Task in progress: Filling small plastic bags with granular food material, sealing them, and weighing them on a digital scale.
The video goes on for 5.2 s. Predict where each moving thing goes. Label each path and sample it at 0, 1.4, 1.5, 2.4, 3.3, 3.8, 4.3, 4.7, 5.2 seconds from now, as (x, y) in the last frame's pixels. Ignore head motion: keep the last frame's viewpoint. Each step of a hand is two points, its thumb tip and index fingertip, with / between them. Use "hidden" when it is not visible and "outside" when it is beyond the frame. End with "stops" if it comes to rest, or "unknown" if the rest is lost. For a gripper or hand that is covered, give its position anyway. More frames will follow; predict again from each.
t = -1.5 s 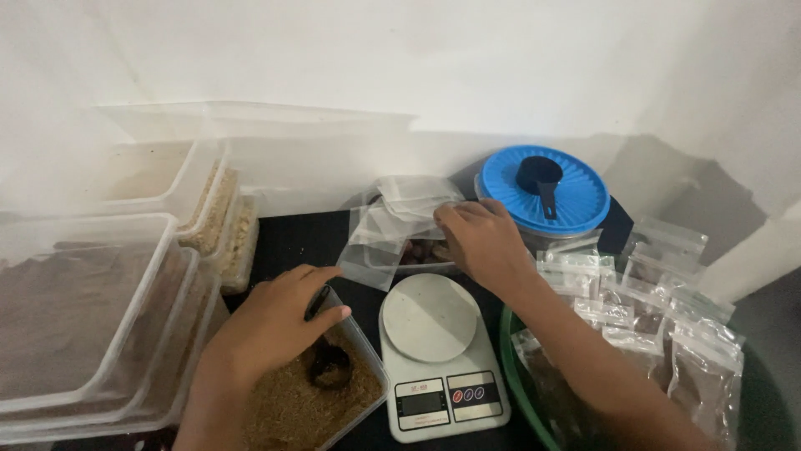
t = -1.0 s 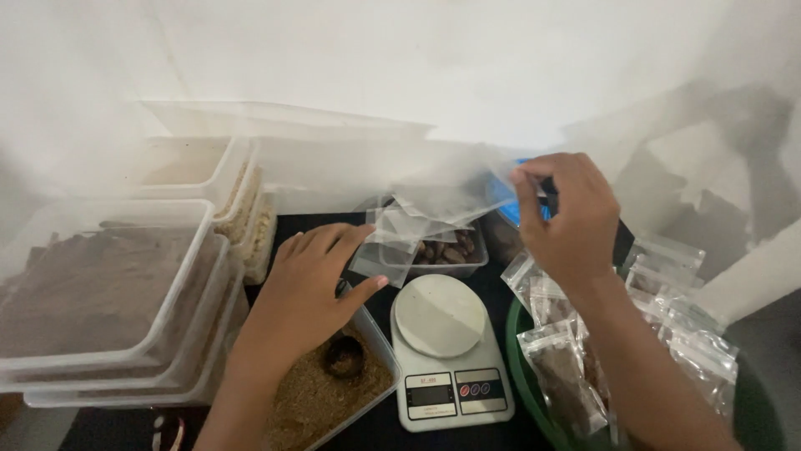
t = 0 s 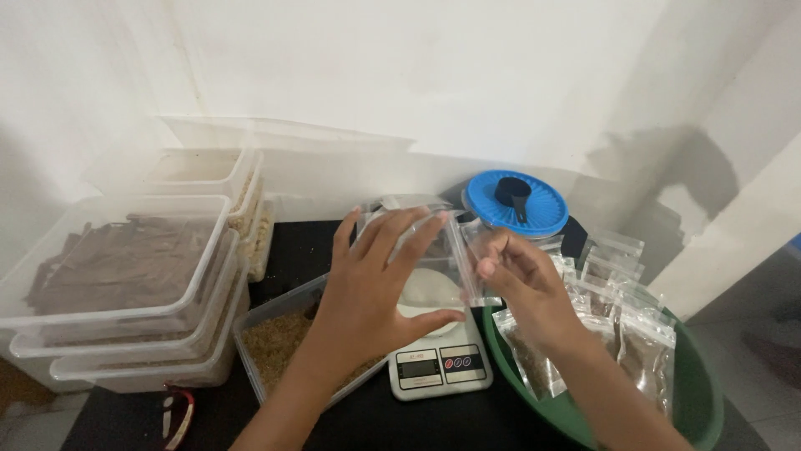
small clear zip bag: (432, 254) (422, 358) (431, 368) (428, 335) (438, 347) (435, 353) (388, 293) (317, 245) (272, 337)
clear tub of brown granules: (300, 348) (300, 348) (300, 348) (300, 348) (300, 348) (300, 348) (300, 348) (314, 357) (325, 387)
left hand: (466, 316)/(442, 221) (440, 338)/(459, 298) (447, 339)/(464, 297) (474, 333)/(468, 293) (453, 402)/(465, 333) (450, 402)/(453, 348) (417, 329)/(416, 264) (352, 271)/(325, 205) (252, 310)/(308, 294)
right hand: (480, 263)/(488, 275) (446, 327)/(448, 307) (448, 326)/(447, 305) (458, 330)/(450, 324) (418, 380)/(418, 353) (419, 371)/(403, 344) (421, 355)/(417, 328) (359, 422)/(344, 383) outside/(348, 443)

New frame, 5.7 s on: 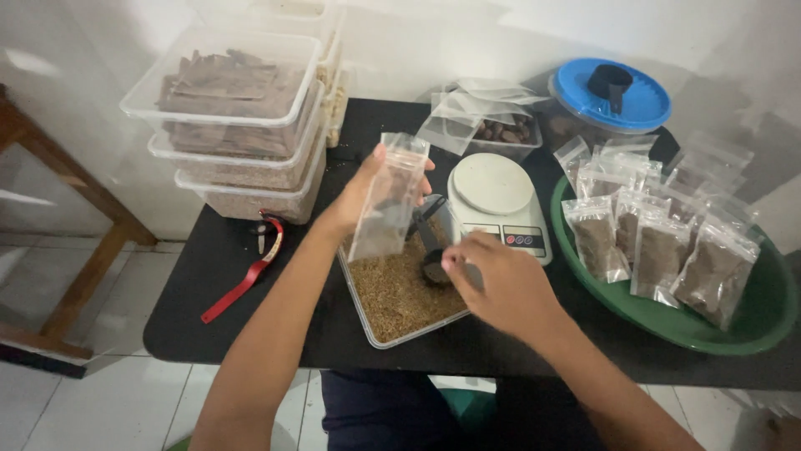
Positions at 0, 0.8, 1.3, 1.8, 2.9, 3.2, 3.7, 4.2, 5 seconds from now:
small clear zip bag: (389, 198) (368, 185) (379, 193) (385, 200) (387, 203) (384, 201) (376, 194) (377, 185) (405, 244)
black measuring scoop: (433, 257) (433, 234) (416, 225) (418, 244) (421, 260) (425, 263) (425, 252) (432, 243) (446, 220)
left hand: (380, 142)/(430, 166) (336, 127)/(409, 154) (359, 139)/(426, 170) (378, 148)/(430, 185) (384, 157)/(434, 190) (372, 151)/(430, 141) (360, 147)/(411, 132) (392, 193)/(410, 146) (435, 284)/(405, 209)
right hand: (445, 268)/(446, 262) (433, 224)/(445, 227) (419, 241)/(419, 235) (420, 252)/(429, 259) (416, 248)/(419, 246) (418, 239)/(425, 236) (421, 226)/(427, 228) (434, 210)/(440, 218) (461, 189)/(471, 197)

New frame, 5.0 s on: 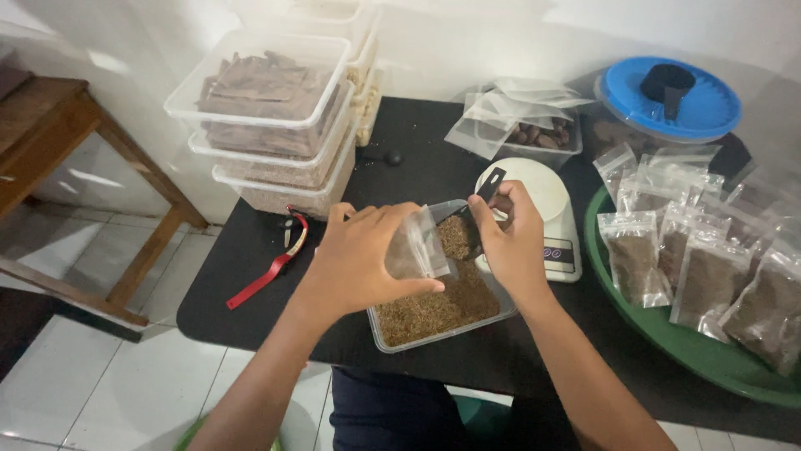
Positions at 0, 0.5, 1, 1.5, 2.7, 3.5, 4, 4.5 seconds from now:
small clear zip bag: (417, 248) (442, 241) (444, 238) (452, 245) (449, 253) (466, 234) (462, 234) (455, 231)
black measuring scoop: (466, 225) (478, 212) (480, 210) (489, 218) (488, 229) (504, 205) (499, 205) (493, 214)
left hand: (443, 292)/(420, 213) (473, 284)/(432, 214) (479, 273)/(434, 211) (482, 278)/(442, 215) (479, 287)/(439, 218) (499, 267)/(453, 191) (498, 262)/(454, 180) (494, 259)/(445, 181)
right hand: (483, 195)/(494, 203) (491, 187)/(502, 192) (482, 189)/(496, 194) (489, 199)/(505, 203) (496, 203)/(503, 205) (519, 188)/(530, 178) (505, 194)/(521, 186) (491, 216)/(496, 214)

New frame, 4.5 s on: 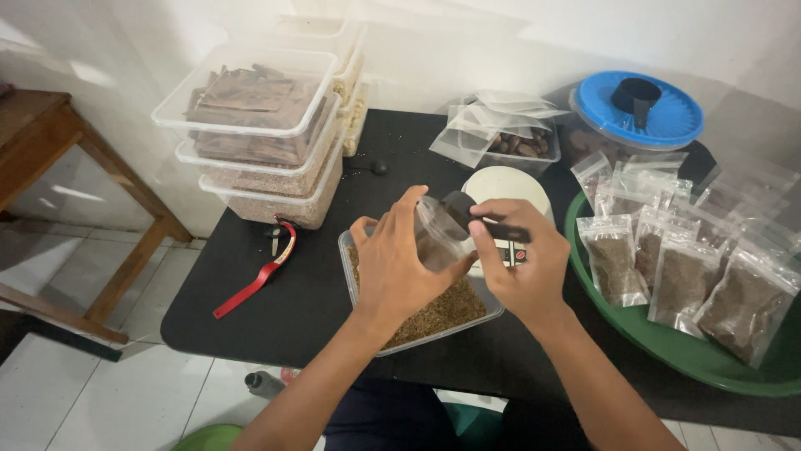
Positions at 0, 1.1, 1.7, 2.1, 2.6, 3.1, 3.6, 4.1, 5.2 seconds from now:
small clear zip bag: (438, 236) (394, 218) (372, 220) (371, 225) (369, 227) (366, 225) (360, 218) (387, 246) (416, 252)
black measuring scoop: (473, 217) (466, 212) (437, 231) (415, 256) (422, 284) (421, 284) (436, 265) (467, 233) (460, 217)
left hand: (476, 261)/(427, 187) (417, 191)/(404, 142) (371, 185)/(378, 144) (367, 197)/(378, 151) (351, 191)/(380, 154) (354, 194)/(376, 153) (384, 230)/(358, 167) (426, 278)/(387, 197) (447, 298)/(429, 207)
right hand: (472, 219)/(476, 217) (486, 197)/(483, 201) (434, 238)/(435, 232) (424, 267)/(419, 260) (413, 288)/(425, 289) (419, 247)/(431, 238) (449, 229)/(450, 228) (480, 189)/(483, 186) (483, 176)/(492, 165)

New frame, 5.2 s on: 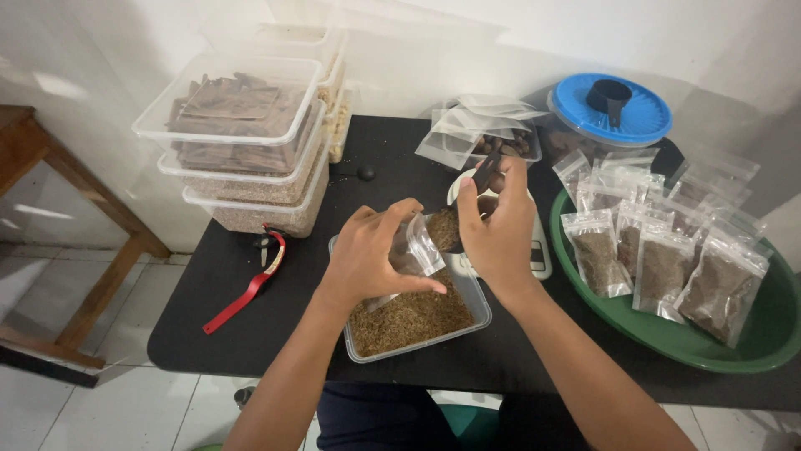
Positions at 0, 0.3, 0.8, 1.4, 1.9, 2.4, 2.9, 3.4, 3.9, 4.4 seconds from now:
small clear zip bag: (411, 254) (412, 253) (410, 251) (397, 246) (389, 246) (364, 225) (363, 223) (359, 224) (361, 222) (367, 221)
black measuring scoop: (453, 218) (452, 215) (440, 211) (430, 230) (418, 223) (437, 235) (417, 244) (428, 281) (424, 285) (447, 255)
left hand: (443, 298)/(421, 209) (444, 295)/(422, 206) (446, 297)/(420, 206) (437, 278)/(409, 200) (427, 281)/(393, 194) (335, 198)/(368, 153) (335, 192)/(358, 155) (338, 219)/(350, 145) (357, 209)/(347, 153) (367, 206)/(354, 174)
right hand: (474, 177)/(482, 166) (463, 181)/(475, 166) (437, 199)/(457, 171) (428, 255)/(442, 255) (432, 250)/(447, 263) (439, 241)/(459, 236) (437, 266)/(427, 260) (427, 299)/(446, 303) (428, 258)/(431, 257) (458, 218)/(452, 230)

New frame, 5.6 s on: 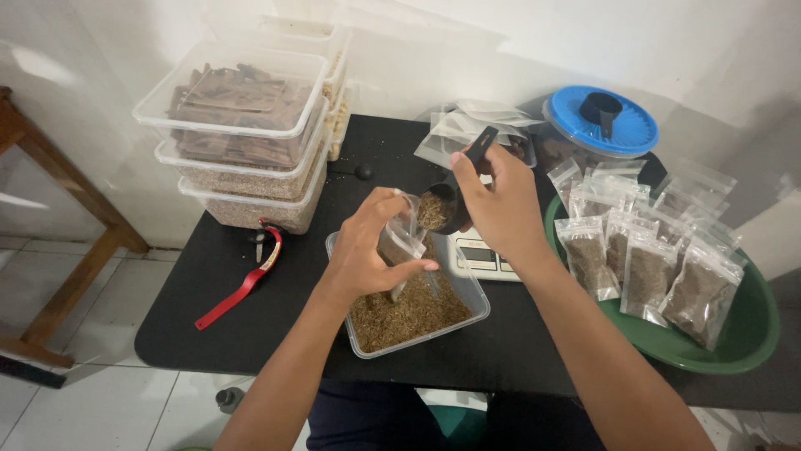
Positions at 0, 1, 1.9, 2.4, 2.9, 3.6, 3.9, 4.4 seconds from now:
small clear zip bag: (400, 244) (403, 251) (405, 250) (404, 248) (402, 247) (386, 239) (371, 239) (379, 249)
black measuring scoop: (449, 197) (447, 203) (437, 209) (445, 217) (431, 212) (467, 211) (439, 277) (450, 280)
left hand: (440, 264)/(414, 209) (441, 270)/(415, 209) (442, 275)/(416, 208) (440, 268)/(414, 205) (435, 262)/(403, 190) (395, 209)/(383, 173) (355, 206)/(366, 163) (372, 217)/(380, 179)
right hand: (459, 154)/(457, 163) (458, 164)/(459, 172) (433, 186)/(443, 196) (449, 204)/(454, 210) (432, 216)/(433, 222) (479, 195)/(481, 189) (437, 258)/(450, 243) (459, 243)/(461, 241)

